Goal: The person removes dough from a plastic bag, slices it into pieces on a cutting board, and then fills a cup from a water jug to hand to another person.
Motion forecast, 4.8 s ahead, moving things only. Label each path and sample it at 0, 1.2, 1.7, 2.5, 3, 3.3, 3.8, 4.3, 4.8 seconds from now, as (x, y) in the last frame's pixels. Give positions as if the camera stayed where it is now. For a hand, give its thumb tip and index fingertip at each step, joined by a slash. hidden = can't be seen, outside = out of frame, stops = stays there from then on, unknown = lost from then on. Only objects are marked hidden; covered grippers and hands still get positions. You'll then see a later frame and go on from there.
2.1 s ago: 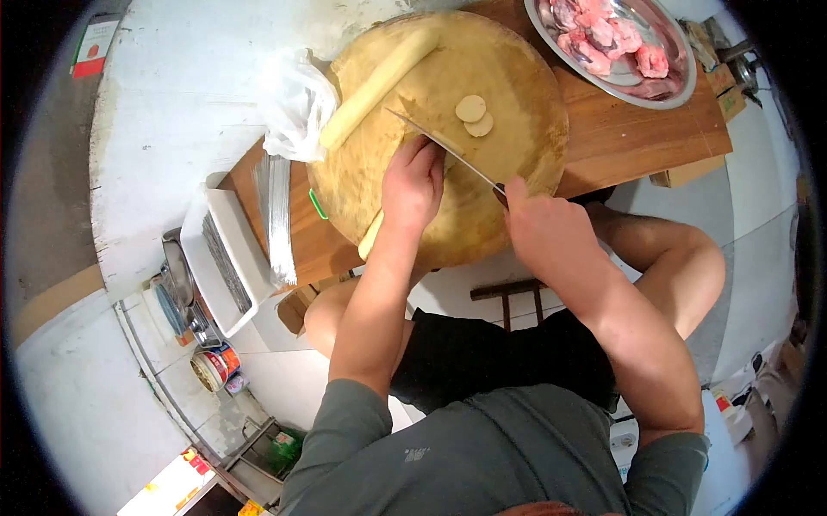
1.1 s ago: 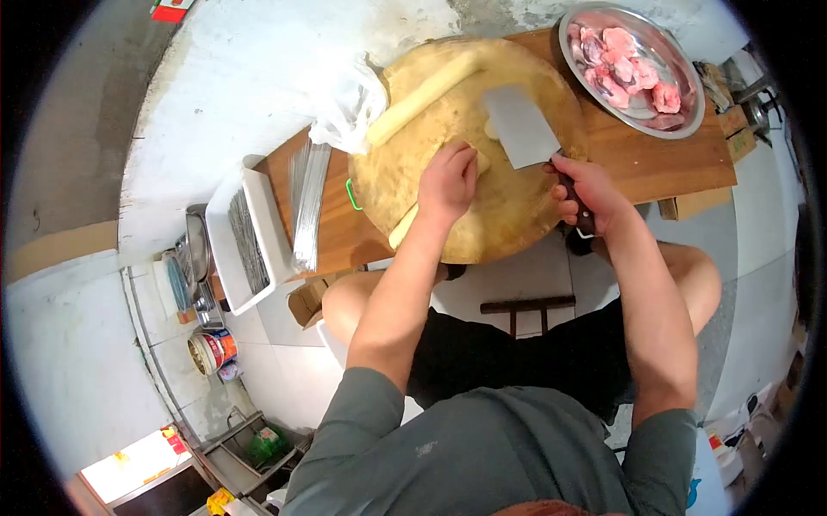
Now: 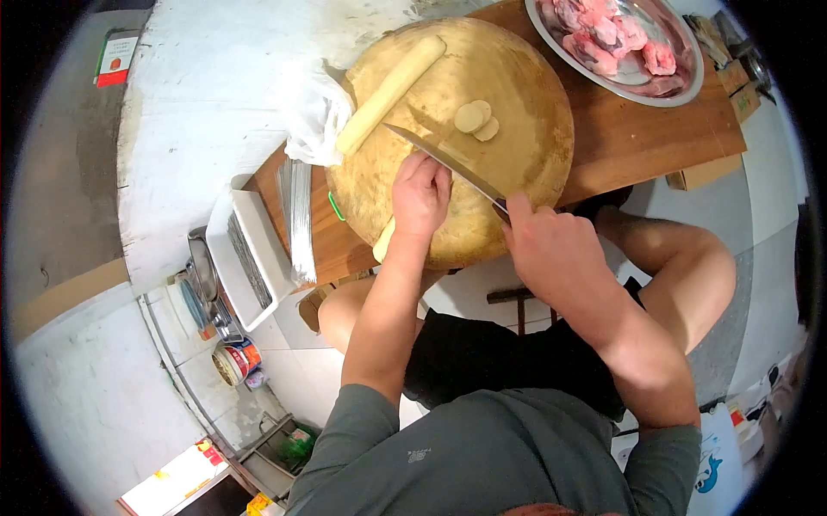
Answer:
steel cleaver with brown handle: (464, 173) (466, 170) (482, 138) (476, 168) (463, 179) (463, 179) (465, 177) (464, 176) (476, 178)
right hand: (517, 229)/(528, 220) (512, 215)/(522, 204) (508, 171)/(519, 176) (522, 224)/(539, 216) (516, 239)/(532, 230) (529, 236)/(532, 232) (524, 231)/(526, 227) (518, 226)/(527, 219) (514, 213)/(527, 201)

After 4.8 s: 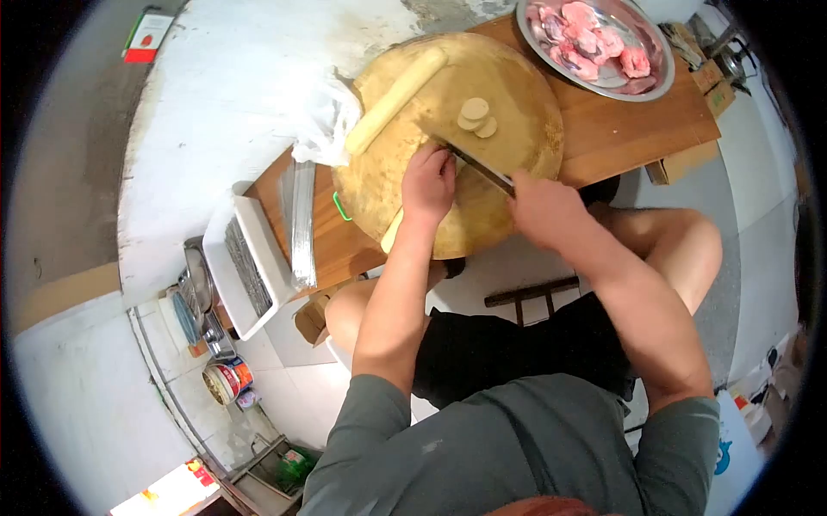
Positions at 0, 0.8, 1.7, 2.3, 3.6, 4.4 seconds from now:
steel cleaver with brown handle: (481, 166) (507, 119) (472, 168) (472, 169) (482, 152) (468, 173)
right hand: (516, 196)/(526, 186) (536, 161)/(538, 165) (533, 222)/(536, 216) (530, 218)/(531, 213) (512, 193)/(523, 187) (515, 226)/(528, 215)

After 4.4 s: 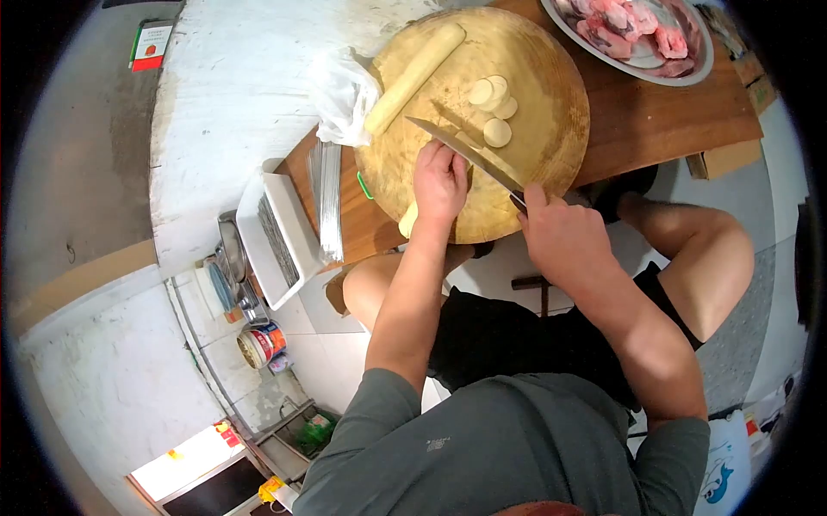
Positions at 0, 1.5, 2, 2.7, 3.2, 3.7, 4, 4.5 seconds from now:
steel cleaver with brown handle: (478, 160) (477, 159) (480, 158) (478, 154) (503, 134) (523, 113) (486, 153) (476, 165)
right hand: (526, 218)/(542, 207) (535, 213)/(538, 208) (536, 211)/(539, 204) (529, 204)/(533, 198) (523, 177)/(534, 186) (548, 152)/(547, 164) (529, 210)/(543, 199) (524, 226)/(539, 215)

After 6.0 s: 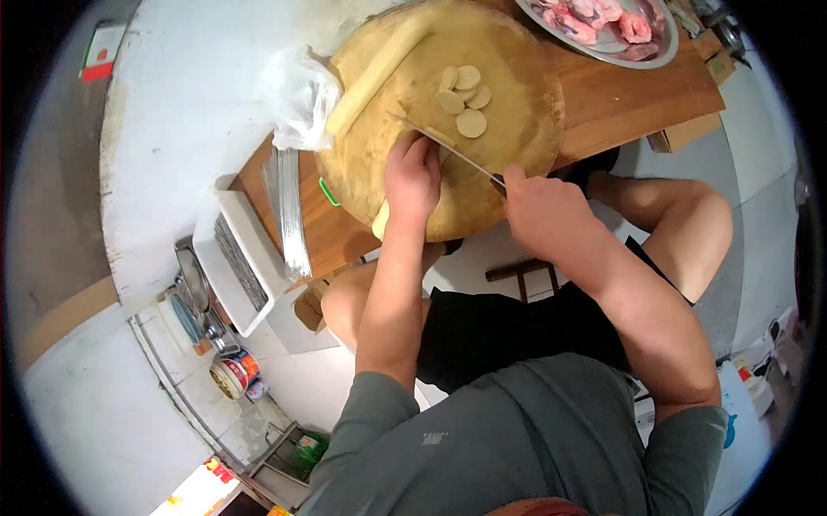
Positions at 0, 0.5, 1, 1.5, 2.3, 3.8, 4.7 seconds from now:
steel cleaver with brown handle: (461, 156) (472, 145) (457, 165) (461, 166) (458, 162) (456, 165) (500, 101)
right hand: (518, 198)/(524, 190) (508, 185)/(522, 178) (510, 216)/(522, 206) (515, 220)/(526, 209) (510, 208)/(524, 200) (508, 216)/(523, 204) (538, 127)/(526, 146)

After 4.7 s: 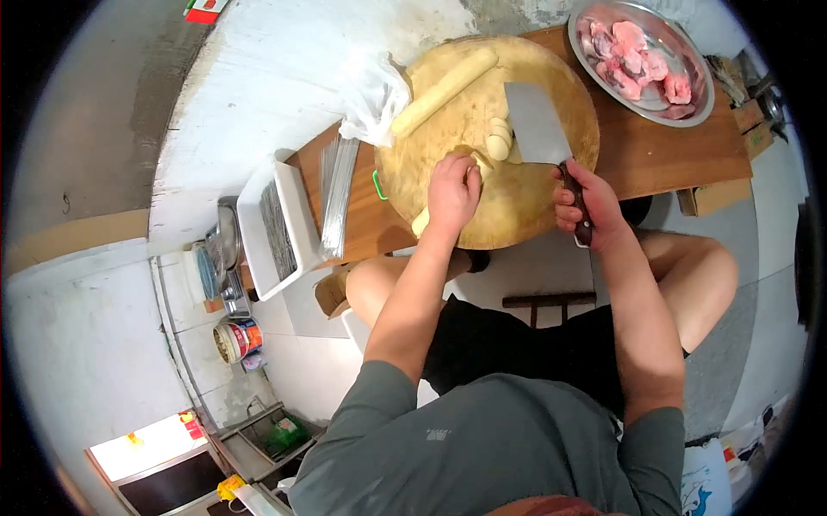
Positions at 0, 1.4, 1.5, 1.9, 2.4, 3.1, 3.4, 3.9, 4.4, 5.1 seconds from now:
steel cleaver with brown handle: (543, 134) (577, 138) stops
left hand: (476, 169)/(473, 163) (451, 187)/(442, 161) (449, 182)/(439, 160) (450, 178)/(440, 159) (445, 179)/(437, 161) (450, 185)/(443, 167) (449, 185)/(444, 166) (448, 186)/(442, 166) (446, 180)/(436, 157) (384, 188)/(381, 192)
right hand: (570, 161)/(557, 175) (663, 177)/(682, 163) (712, 188)/(732, 177) (743, 220)/(766, 217) (746, 225)/(763, 224) (745, 224)/(759, 224) (744, 222)/(758, 221) (744, 223)/(759, 222) (744, 220)/(760, 221) (703, 190)/(730, 175)

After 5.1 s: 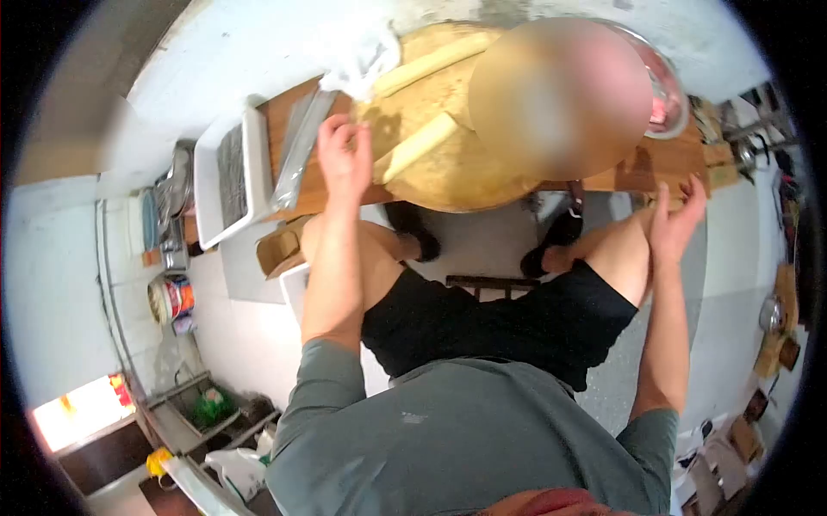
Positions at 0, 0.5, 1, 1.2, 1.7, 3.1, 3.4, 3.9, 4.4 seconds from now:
left hand: (364, 129)/(360, 133) (360, 103)/(356, 98) (353, 157)/(340, 152) (286, 211)/(286, 221) (202, 199)/(207, 213) unknown
right hand: (664, 184)/(691, 176) (662, 190)/(677, 178) (603, 199)/(615, 172) (498, 175)/(507, 164) (744, 365)/(736, 392) outside outside outside outside

